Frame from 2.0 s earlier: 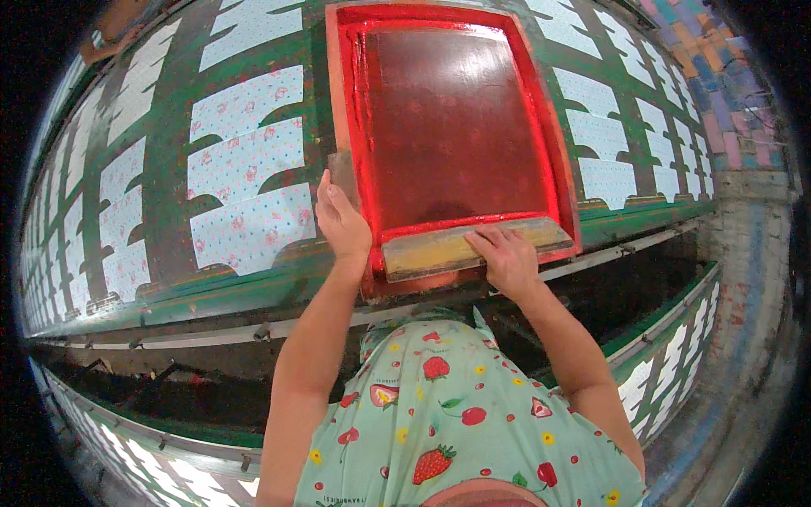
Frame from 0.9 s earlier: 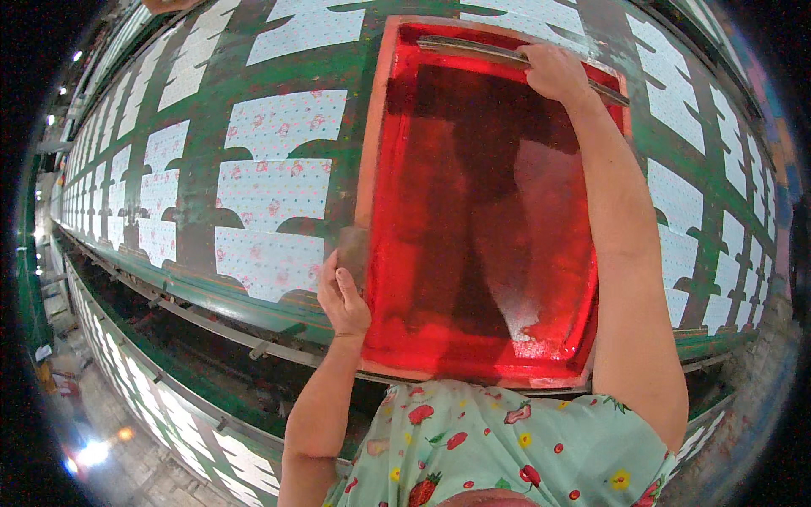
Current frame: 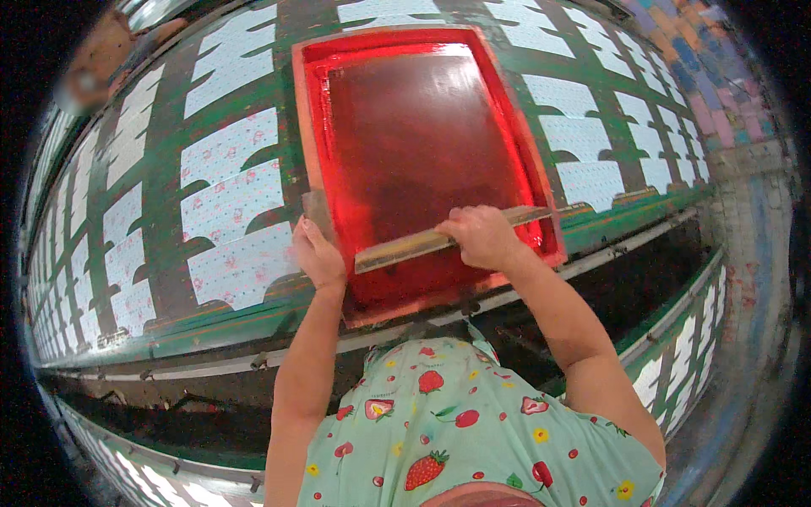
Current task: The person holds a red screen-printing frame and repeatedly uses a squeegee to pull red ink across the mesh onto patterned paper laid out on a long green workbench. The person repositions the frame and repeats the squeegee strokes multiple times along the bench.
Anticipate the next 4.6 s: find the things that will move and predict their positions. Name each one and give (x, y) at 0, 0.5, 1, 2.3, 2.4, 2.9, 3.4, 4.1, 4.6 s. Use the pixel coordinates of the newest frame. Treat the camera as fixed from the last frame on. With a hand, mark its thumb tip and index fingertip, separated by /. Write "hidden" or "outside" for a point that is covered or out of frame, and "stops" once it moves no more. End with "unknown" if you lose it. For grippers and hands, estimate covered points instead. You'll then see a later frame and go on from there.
red screen-printing frame: (418, 158) (424, 163) (434, 154) (522, 138) (543, 137) (576, 139) (578, 142) (571, 141) (576, 148)
wooden squeegee: (454, 236) (459, 283) (455, 279) (547, 252) (569, 244) (600, 235) (602, 232) (612, 221) (608, 233)
left hand: (307, 221)/(305, 216) (324, 212)/(301, 210) (314, 221)/(294, 227) (413, 190)/(398, 193) (455, 183)/(440, 188) (510, 179)/(493, 182) (519, 178)/(497, 183) (504, 135)/(493, 132) (510, 136)/(502, 127)
right hand: (464, 241)/(445, 233) (453, 310)/(448, 277) (545, 238)/(548, 225) (600, 201)/(598, 181) (614, 199)/(613, 179) (633, 198)/(632, 179) (630, 199)/(633, 181) (619, 226)/(609, 215) (616, 236)/(605, 224)

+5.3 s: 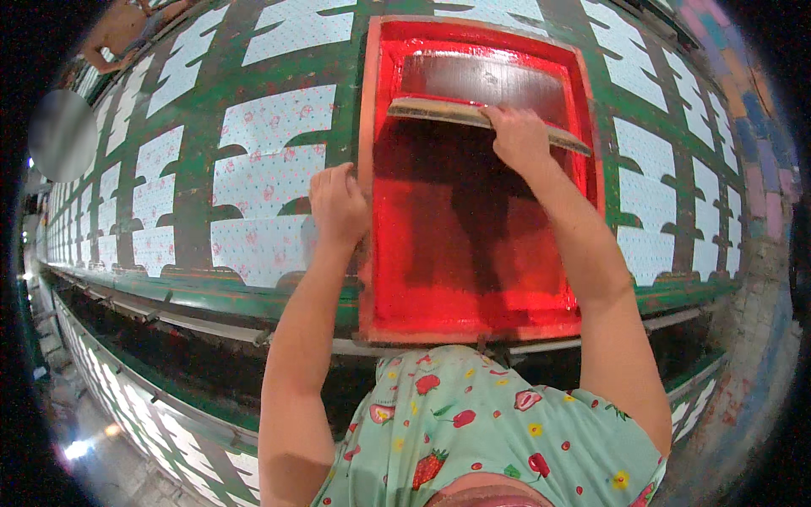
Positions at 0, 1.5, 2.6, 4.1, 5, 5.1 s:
red screen-printing frame: (479, 175) (480, 187) (454, 158) (582, 184) (647, 201) (648, 200)
wooden squeegee: (492, 122) (489, 307) (508, 326) (578, 314) (643, 307) (644, 305)
left hand: (349, 179)/(348, 166) (355, 169)/(357, 158) (312, 190)/(304, 196) (438, 203)/(423, 205) (574, 228)/(557, 226) (574, 228)/(556, 225)
right hand: (502, 128)/(486, 113) (495, 313)/(489, 296) (612, 324)/(616, 324) (640, 264)/(647, 243) (674, 265)/(680, 251) (674, 266)/(681, 250)

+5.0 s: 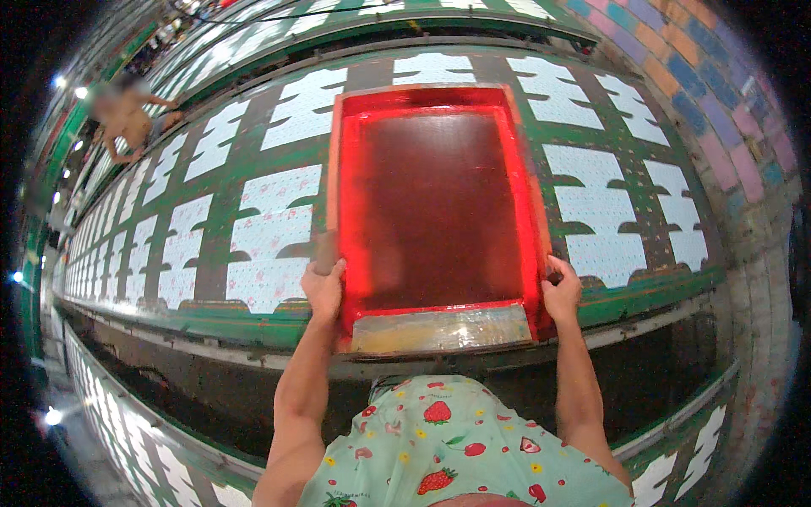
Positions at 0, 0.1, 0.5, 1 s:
right hand: (545, 280)/(549, 258) (548, 281)/(552, 258) (545, 284)/(551, 261) (476, 341)/(461, 328)

